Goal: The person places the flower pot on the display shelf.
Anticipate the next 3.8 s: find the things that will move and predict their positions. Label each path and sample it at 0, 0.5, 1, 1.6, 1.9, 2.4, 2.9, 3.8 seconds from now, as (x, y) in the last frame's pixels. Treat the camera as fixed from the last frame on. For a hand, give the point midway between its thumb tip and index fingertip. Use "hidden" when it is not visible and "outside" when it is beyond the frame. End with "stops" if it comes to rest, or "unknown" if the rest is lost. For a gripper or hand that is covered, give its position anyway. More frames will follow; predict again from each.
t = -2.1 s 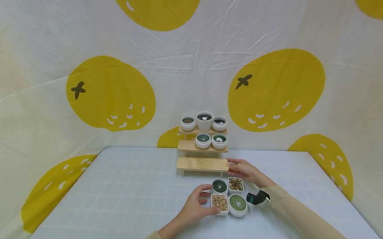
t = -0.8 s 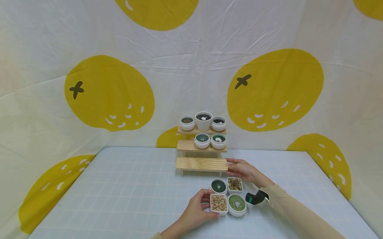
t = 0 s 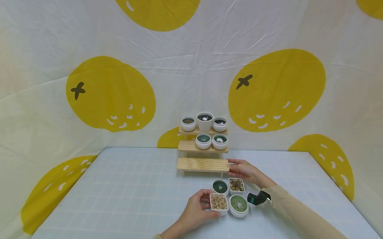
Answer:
square white pot with tan pebbles: (218, 203) (216, 196) (212, 190) (205, 176) (203, 169) (196, 159) (190, 153) (185, 141)
left hand: (217, 206) (214, 200) (210, 192) (202, 177) (201, 171) (194, 161) (187, 153) (182, 142)

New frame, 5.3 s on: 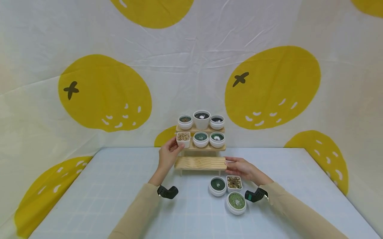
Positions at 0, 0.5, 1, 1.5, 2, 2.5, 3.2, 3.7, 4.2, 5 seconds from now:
left hand: (179, 141) (179, 141) (180, 141) (178, 144) (186, 157) (199, 172) (213, 185) (216, 187) (217, 188) (220, 189)

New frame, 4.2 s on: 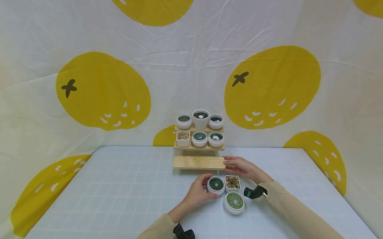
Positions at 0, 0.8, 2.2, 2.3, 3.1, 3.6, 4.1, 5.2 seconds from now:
round white pot with dark green filling: (216, 185) (216, 185) (213, 164) (212, 163) (214, 160) (214, 159) stops
left hand: (215, 188) (218, 189) (215, 166) (214, 165) (216, 160) (213, 161) (214, 160) (213, 164)

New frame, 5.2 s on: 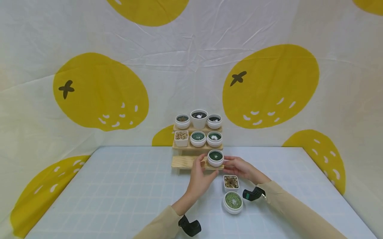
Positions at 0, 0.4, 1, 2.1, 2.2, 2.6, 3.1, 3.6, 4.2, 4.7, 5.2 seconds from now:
round white pot with light green filling: (233, 202) (233, 202) (233, 202) (233, 203) (233, 202) (233, 203) (232, 203) (225, 198) (216, 190) (205, 177) (197, 162)
left hand: (211, 163) (212, 173) (227, 197) (233, 206) (234, 205) (235, 205) (234, 205) (228, 201) (217, 192) (206, 178) (198, 164)

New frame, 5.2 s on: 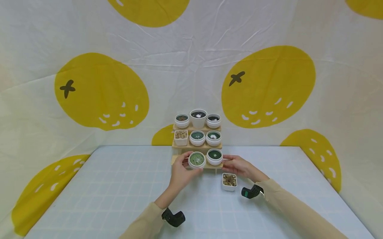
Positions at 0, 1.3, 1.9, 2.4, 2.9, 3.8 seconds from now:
left hand: (197, 162) (196, 157) (196, 157) (195, 159) (194, 161) (213, 178)

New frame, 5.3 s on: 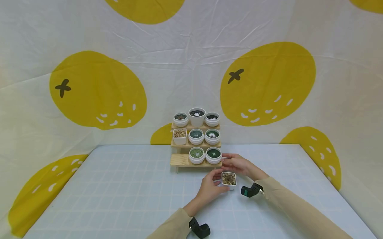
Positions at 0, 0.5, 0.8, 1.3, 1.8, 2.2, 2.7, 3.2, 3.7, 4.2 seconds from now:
square white pot with dark brown pebbles: (229, 180) (230, 181) (231, 182) (227, 183) (218, 182) (208, 179) (201, 171) (185, 162) (177, 155) (180, 155)
left hand: (227, 181) (228, 183) (229, 184) (226, 186) (217, 184) (207, 181) (199, 172) (183, 164) (174, 156) (177, 156)

